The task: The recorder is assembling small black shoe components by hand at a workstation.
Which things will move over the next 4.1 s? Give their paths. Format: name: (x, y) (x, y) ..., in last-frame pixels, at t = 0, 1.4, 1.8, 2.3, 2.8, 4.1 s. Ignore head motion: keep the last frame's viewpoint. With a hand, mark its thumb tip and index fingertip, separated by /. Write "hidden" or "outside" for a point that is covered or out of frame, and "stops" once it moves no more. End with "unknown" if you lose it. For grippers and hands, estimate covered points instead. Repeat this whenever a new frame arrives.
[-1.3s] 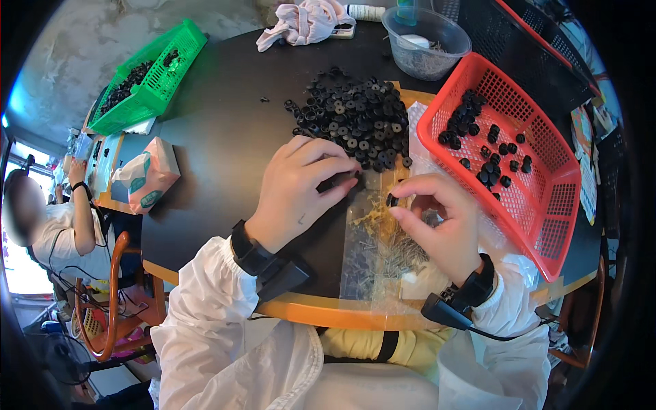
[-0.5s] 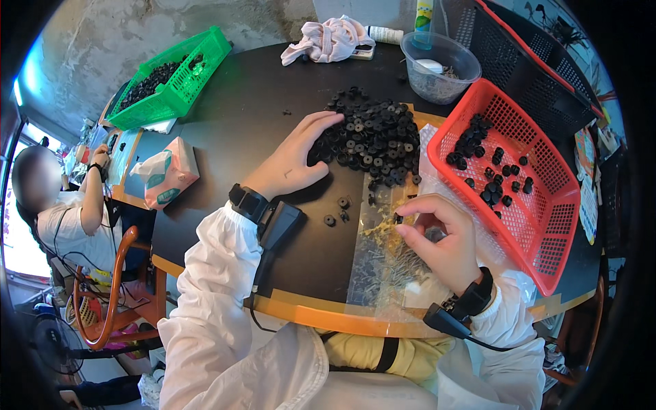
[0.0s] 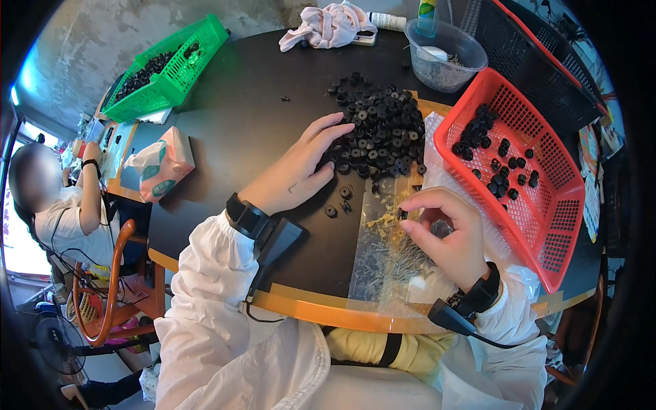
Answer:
black plastic wheel: (402, 214) (398, 210) (403, 213) (404, 208) (399, 214) (399, 232)
black plastic wheel: hidden (375, 201) (383, 201) (391, 208) (389, 214) (392, 226)
left hand: (327, 170)/(353, 129) (364, 210)/(376, 190) (376, 214)/(387, 191) (381, 220)/(395, 190) (377, 216)/(386, 196) (381, 231)/(389, 215)
right hand: (404, 227)/(406, 208) (400, 224)/(403, 203) (404, 226)/(406, 203) (404, 222)/(408, 199) (400, 229)/(407, 208) (394, 241)/(397, 215)

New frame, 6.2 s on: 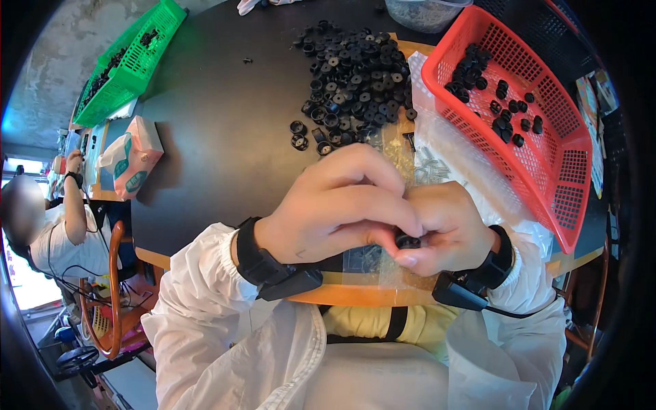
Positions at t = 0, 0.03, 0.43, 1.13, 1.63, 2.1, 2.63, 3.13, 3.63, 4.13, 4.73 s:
black plastic wheel: (409, 242) (409, 242) (454, 201) hidden hidden hidden hidden hidden hidden hidden hidden
black plastic wheel: (405, 239) (405, 239) (444, 198) hidden hidden hidden hidden hidden hidden hidden hidden
black plastic wheel: (411, 114) (411, 114) (411, 114) (404, 117) (400, 136) (393, 163) (392, 169) (393, 180) (411, 173) (397, 178) (394, 180)
small metal pin: hidden hidden hidden hidden hidden hidden (385, 173) (383, 183) (400, 175) (385, 180) hidden
left hand: (393, 246)/(412, 223) (393, 247)/(412, 227) (385, 251)/(395, 203) (368, 180)/(369, 173) (371, 176)/(374, 163) (372, 168)/(382, 156) (370, 177)/(372, 160) (371, 186)/(376, 173) (346, 189)/(320, 152) (327, 152)/(319, 138) (372, 196)/(377, 161)
right hand: (389, 259)/(386, 239) (390, 263)/(387, 243) (419, 208)/(432, 183) (423, 141)/(408, 115) (409, 151)/(404, 127) (399, 176)/(390, 147) (391, 183)/(401, 158) (391, 194)/(391, 168) (406, 189)/(404, 160) (393, 193)/(393, 163) (389, 195)/(396, 168)

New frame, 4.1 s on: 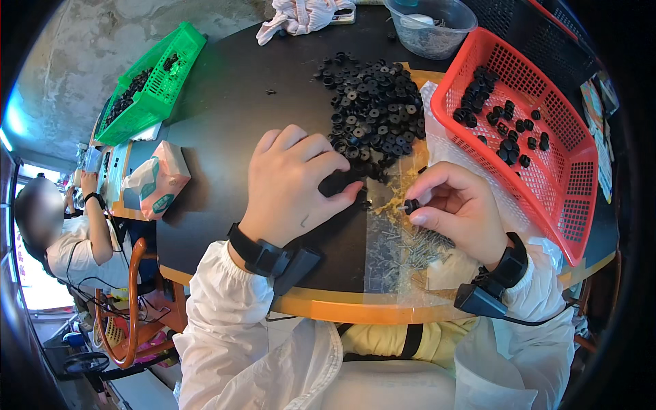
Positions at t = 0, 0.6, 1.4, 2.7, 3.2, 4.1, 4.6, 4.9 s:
black plastic wheel: (412, 206) (409, 207) (407, 211) (408, 220) (416, 239) hidden hidden hidden
black plastic wheel: hidden (395, 208) (395, 212) (400, 220) (409, 238) hidden hidden hidden
left hand: (348, 182)/(340, 170) (390, 222)/(394, 191) (394, 226)/(395, 193) (398, 236)/(396, 200) (415, 254)/(409, 221) (343, 165)/(347, 156) (374, 232)/(378, 223) (377, 218)/(378, 209)
right hand: (409, 220)/(408, 192) (406, 222)/(411, 196) (404, 224)/(409, 198) (407, 228)/(402, 187) (412, 244)/(401, 228) (407, 199)/(392, 178) (405, 193)/(393, 172) (417, 200)/(405, 178)

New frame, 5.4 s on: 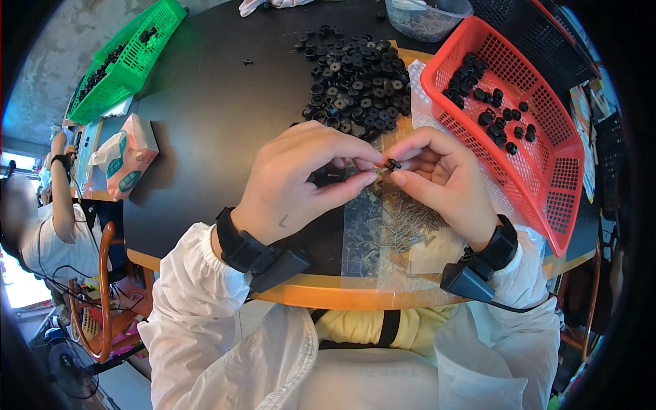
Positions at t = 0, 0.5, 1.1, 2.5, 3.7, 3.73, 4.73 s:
black plastic wheel: (394, 165) (393, 170) (397, 166) (387, 184) (385, 180) (386, 178) (387, 186)
black plastic wheel: hidden hidden hidden (298, 133) (371, 178) (372, 178) (375, 187)
left hand: (363, 177)/(369, 160) (365, 180)/(375, 135) (349, 188)/(349, 136) (298, 148)/(299, 126) (351, 186)/(366, 167) (354, 188)/(370, 170) (358, 193)/(368, 172)
right hand: (396, 179)/(382, 143) (394, 184)/(389, 155) (395, 184)/(397, 155) (382, 201)/(389, 177) (380, 196)/(390, 173) (381, 195)/(391, 172) (382, 203)/(392, 175)

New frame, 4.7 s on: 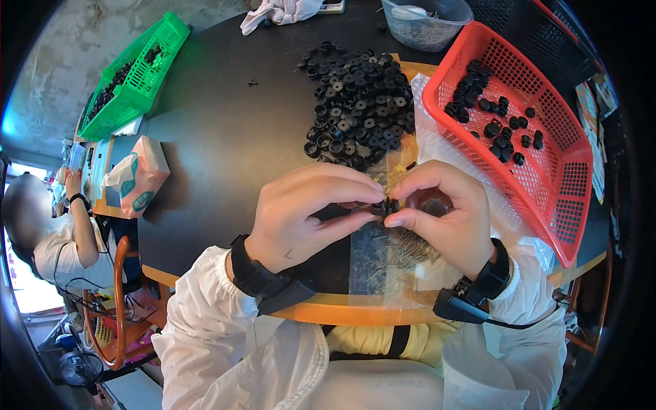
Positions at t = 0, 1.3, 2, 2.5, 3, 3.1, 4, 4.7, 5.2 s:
black plastic wheel: (392, 206) (398, 217) (402, 235) (453, 169) hidden hidden hidden hidden hidden
black plastic wheel: (379, 208) (385, 216) (396, 236) (447, 164) hidden hidden hidden hidden hidden
black plastic wheel: hidden hidden hidden hidden hidden hidden (405, 191) (403, 194) (392, 205)
left hand: (363, 214)/(372, 194) (374, 227)/(383, 198) (374, 234)/(386, 232) (357, 210)/(370, 182) (304, 154)/(324, 157) (306, 154)/(320, 159) (351, 220)/(359, 197) (370, 224)/(374, 214) (365, 212)/(374, 203)
right hand: (387, 223)/(396, 195) (390, 239)/(405, 211) (386, 256)/(382, 228) (451, 173)/(447, 137) (392, 176)/(374, 147) (375, 175)/(364, 150) (410, 203)/(407, 179) (408, 207)/(401, 183) (401, 220)/(393, 192)

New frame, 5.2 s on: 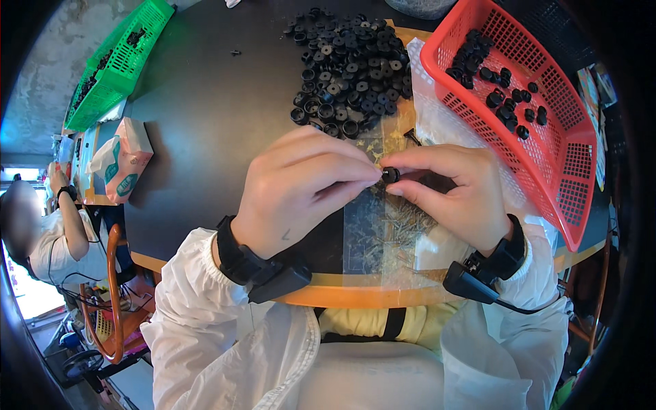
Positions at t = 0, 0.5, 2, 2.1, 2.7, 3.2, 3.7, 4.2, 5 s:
black plastic wheel: (390, 175) (388, 175) (390, 173) (390, 173) (390, 177) (396, 183) (398, 187) (398, 197) (396, 202)
black plastic wheel: hidden hidden (376, 174) (375, 174) (377, 177) (381, 184) (387, 185) (388, 198) (387, 199)
left hand: (359, 183)/(370, 172) (370, 190)/(367, 150) (365, 184)/(375, 155) (366, 185)/(375, 156) (367, 188)/(379, 161) (373, 197)/(375, 163) (380, 202)/(380, 168) (378, 203)/(387, 175) (378, 200)/(395, 184)
right hand: (400, 192)/(390, 162) (397, 186)/(385, 162) (395, 187)/(399, 160) (395, 187)/(399, 161) (391, 194)/(401, 165) (391, 201)/(406, 171) (390, 205)/(412, 176) (389, 218)/(386, 176) (394, 224)/(385, 194)

